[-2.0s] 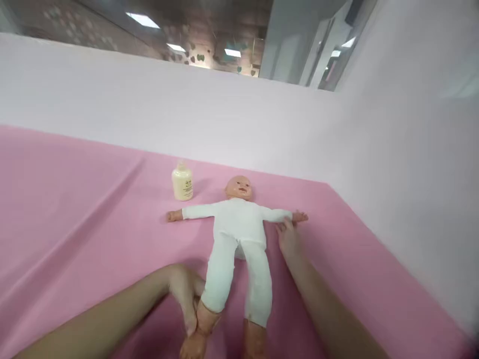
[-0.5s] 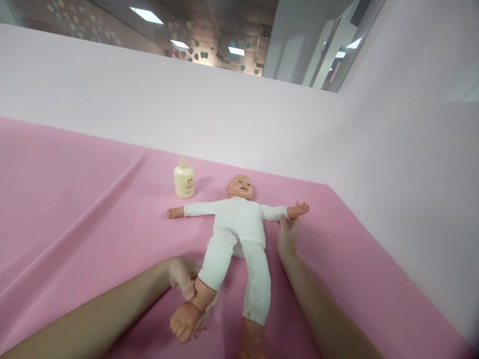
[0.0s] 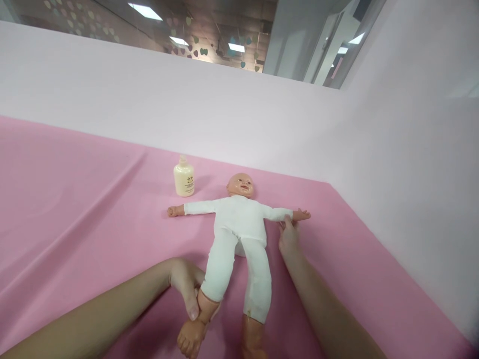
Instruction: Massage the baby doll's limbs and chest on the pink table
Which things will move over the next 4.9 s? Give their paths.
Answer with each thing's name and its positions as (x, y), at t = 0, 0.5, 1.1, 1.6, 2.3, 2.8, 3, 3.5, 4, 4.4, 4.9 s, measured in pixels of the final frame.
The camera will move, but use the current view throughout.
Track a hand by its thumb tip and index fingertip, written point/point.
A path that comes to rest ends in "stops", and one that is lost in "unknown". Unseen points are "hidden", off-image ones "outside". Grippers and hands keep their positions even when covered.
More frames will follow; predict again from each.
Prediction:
left hand: (191, 320)/(208, 322) (204, 237)/(207, 261) (217, 232)/(223, 254) unknown
right hand: (286, 213)/(295, 208) (268, 218)/(274, 206) (257, 223)/(256, 212) (281, 212)/(289, 204) (283, 212)/(294, 202) (253, 225)/(254, 214) (263, 219)/(269, 206) (288, 213)/(301, 208) (281, 212)/(299, 201) (261, 222)/(266, 208) (261, 221)/(265, 208)

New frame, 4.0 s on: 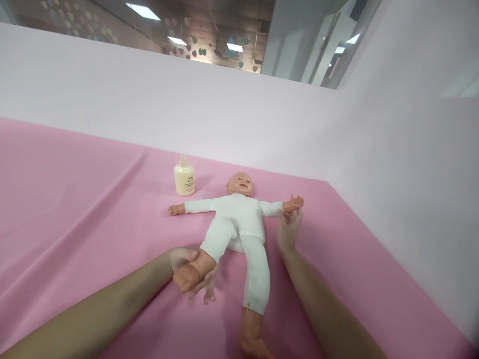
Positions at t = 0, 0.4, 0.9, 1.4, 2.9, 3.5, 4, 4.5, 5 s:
left hand: (195, 250)/(201, 278) (209, 225)/(211, 252) (206, 235)/(212, 264) (192, 300)/(206, 310) (198, 272)/(214, 289) (173, 319)/(208, 319) unknown
right hand: (280, 209)/(297, 199) (260, 220)/(265, 206) (260, 219)/(264, 206) (287, 211)/(298, 204) (267, 214)/(276, 201) (288, 211)/(296, 208) (276, 210)/(291, 200) (254, 221)/(252, 210) (280, 209)/(291, 200)

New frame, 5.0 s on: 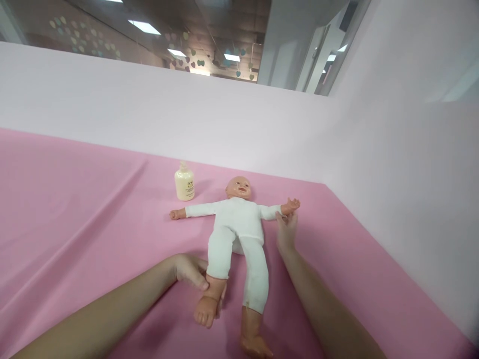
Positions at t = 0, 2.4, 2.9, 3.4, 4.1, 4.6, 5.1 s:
right hand: (277, 211)/(288, 202) (291, 209)/(290, 206) (293, 209)/(289, 205) (290, 208)/(286, 206) (287, 210)/(285, 209) (293, 211)/(287, 209) unknown

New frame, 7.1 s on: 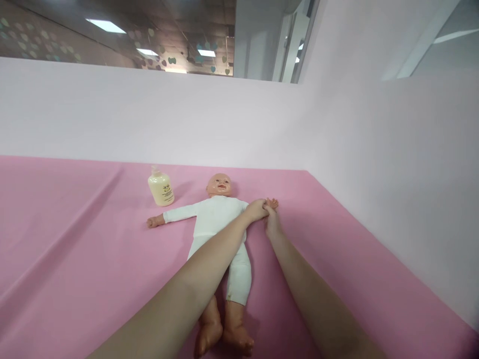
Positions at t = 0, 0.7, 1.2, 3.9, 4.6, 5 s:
left hand: (267, 211)/(270, 209) (272, 205)/(269, 205) (265, 194)/(271, 202) (272, 198)/(268, 202) (270, 198)/(270, 209) (275, 206)/(277, 206)

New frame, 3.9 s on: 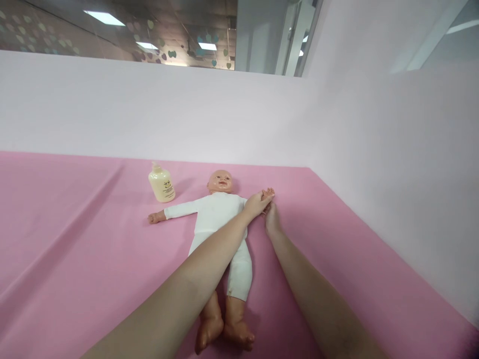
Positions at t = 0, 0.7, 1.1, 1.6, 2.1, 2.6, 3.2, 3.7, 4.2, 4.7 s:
left hand: (273, 195)/(269, 199) (271, 195)/(271, 206) (277, 203)/(279, 203) (276, 208)/(275, 205) (274, 205)/(271, 201) (274, 206)/(273, 204) (274, 204)/(273, 205) (275, 203)/(279, 196) (274, 206)/(279, 199) (273, 206)/(275, 202)
right hand: (267, 197)/(265, 190) (273, 196)/(269, 194) (279, 197)/(272, 197) (283, 198)/(271, 194) (276, 197)/(273, 198) stops

